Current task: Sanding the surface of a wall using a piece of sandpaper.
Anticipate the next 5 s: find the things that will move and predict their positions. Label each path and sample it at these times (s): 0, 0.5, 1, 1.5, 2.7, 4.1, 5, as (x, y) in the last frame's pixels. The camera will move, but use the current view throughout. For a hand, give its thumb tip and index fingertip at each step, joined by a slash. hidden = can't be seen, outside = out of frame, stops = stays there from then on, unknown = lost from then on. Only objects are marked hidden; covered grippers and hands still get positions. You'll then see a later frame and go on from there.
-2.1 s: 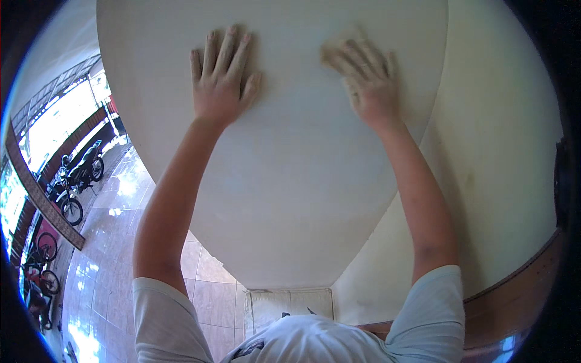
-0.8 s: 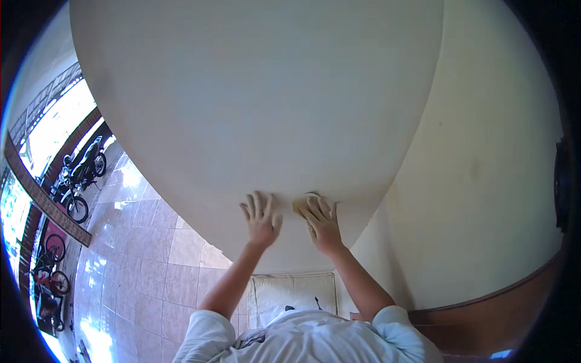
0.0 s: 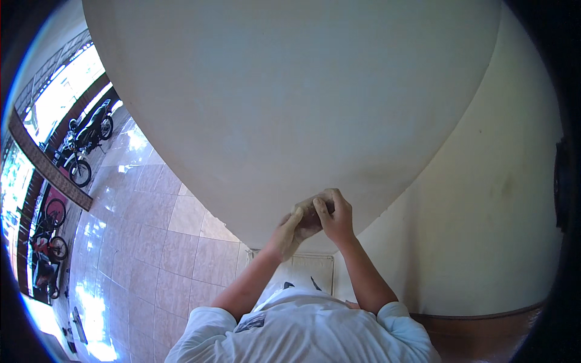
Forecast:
folded piece of sandpaper: (313, 211) (305, 204) (302, 196) (186, 98) (254, 63) outside hidden
left hand: (299, 208)/(313, 203) (299, 200)/(311, 193) (297, 193)/(313, 185) (205, 106)/(189, 83) (260, 68)/(259, 35) unknown
right hand: (317, 198)/(323, 195) (306, 192)/(311, 188) (300, 187)/(308, 177) (336, 144)/(353, 125) (320, 150)/(329, 128) outside unknown

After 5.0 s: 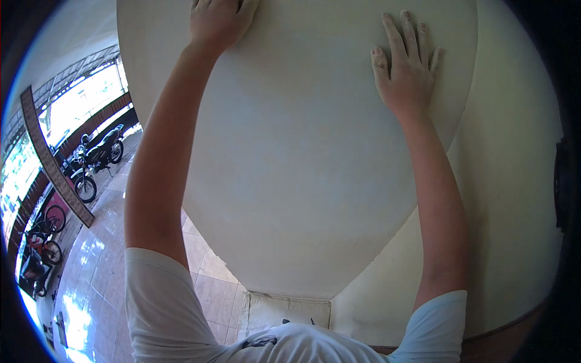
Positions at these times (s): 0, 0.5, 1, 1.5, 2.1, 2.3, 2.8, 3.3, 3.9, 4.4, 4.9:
left hand: outside outside outside outside outside outside (226, 1)/outside outside (300, 16)/outside outside (307, 65)/(334, 41)

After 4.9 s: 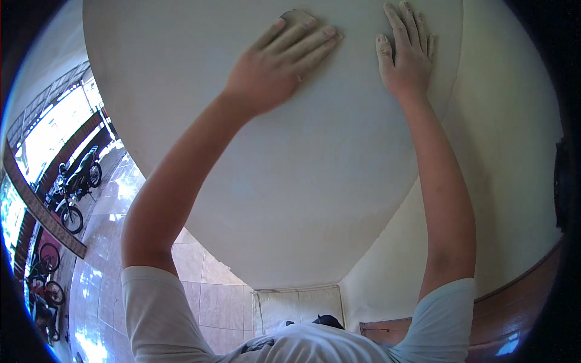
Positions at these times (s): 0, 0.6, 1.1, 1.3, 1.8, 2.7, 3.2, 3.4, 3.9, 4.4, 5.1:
folded piece of sandpaper: (300, 38) (238, 60) (198, 69) (193, 74) (241, 129) (185, 117) (227, 161) (195, 158) (263, 152) (265, 114) (304, 243)
left hand: (291, 50)/(317, 24) (243, 82)/(255, 51) (216, 85)/(213, 56) (207, 92)/(205, 63) (232, 150)/(247, 128) (216, 133)/(214, 109) (225, 173)/(223, 154) (199, 169)/(184, 154) (257, 167)/(263, 143) (274, 142)/(281, 114) (299, 246)/(302, 240)
right hand: (387, 39)/(393, 7) (388, 42)/(394, 10) (380, 47)/(389, 18) (383, 52)/(392, 23) unknown

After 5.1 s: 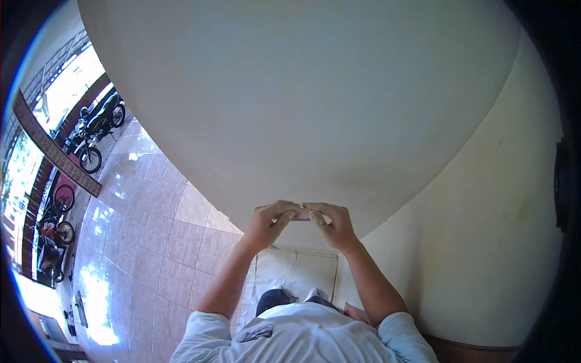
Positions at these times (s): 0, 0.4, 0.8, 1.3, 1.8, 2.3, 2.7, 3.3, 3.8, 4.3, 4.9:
folded piece of sandpaper: (300, 214) (301, 220) (370, 130) (312, 144) (310, 156) (315, 179) (316, 138) (312, 156) (316, 158) (324, 140) (416, 113)
left hand: (294, 217)/(299, 210) (293, 216)/(294, 209) (248, 160)/(234, 139) unknown
right hand: (310, 215)/(304, 205) (304, 223)/(295, 218) (347, 148)/(354, 125) (290, 158)/(293, 138) (285, 170)/(285, 155) (296, 185)/(295, 175) (285, 151)/(286, 133) (286, 168)/(284, 154) (287, 165)/(284, 152) (295, 157)/(290, 142) (381, 146)/(386, 121)

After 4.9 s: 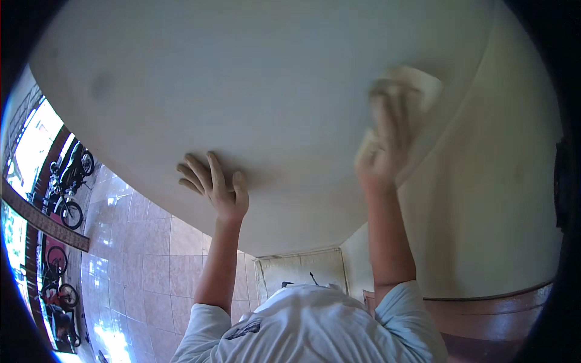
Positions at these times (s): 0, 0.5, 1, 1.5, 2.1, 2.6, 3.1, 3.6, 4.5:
folded piece of sandpaper: (404, 98) (391, 102) (466, 109) (386, 136) (412, 103) (394, 118) (368, 123) (347, 147) (323, 72)
left hand: (235, 175)/(209, 155) (286, 156)/(274, 131) (282, 160)/(274, 135) (288, 163)/(276, 137) (284, 160)/(276, 134) (283, 162)/(274, 136) (287, 168)/(285, 145) (227, 162)/(209, 138) (220, 171)/(203, 151)
right hand: (375, 138)/(376, 112) (390, 113)/(390, 92) (427, 131)/(436, 107) (366, 141)/(368, 125) (375, 120)/(374, 109) (352, 140)/(354, 124) (328, 151)/(329, 130) (314, 170)/(311, 151) (278, 115)/(272, 86)

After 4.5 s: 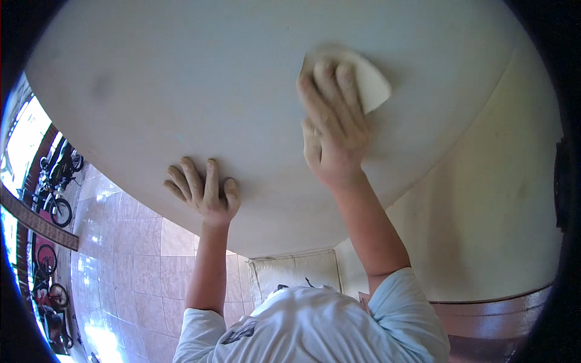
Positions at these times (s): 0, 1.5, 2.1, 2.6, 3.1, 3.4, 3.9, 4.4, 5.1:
folded piece of sandpaper: (350, 83) (316, 169) (409, 107) hidden hidden hidden hidden hidden hidden
left hand: (225, 179)/(207, 157) (224, 172)/(204, 147) (254, 67)/(259, 12) unknown
right hand: (295, 125)/(295, 93) (306, 189)/(296, 178) (379, 127)/(377, 103) unknown

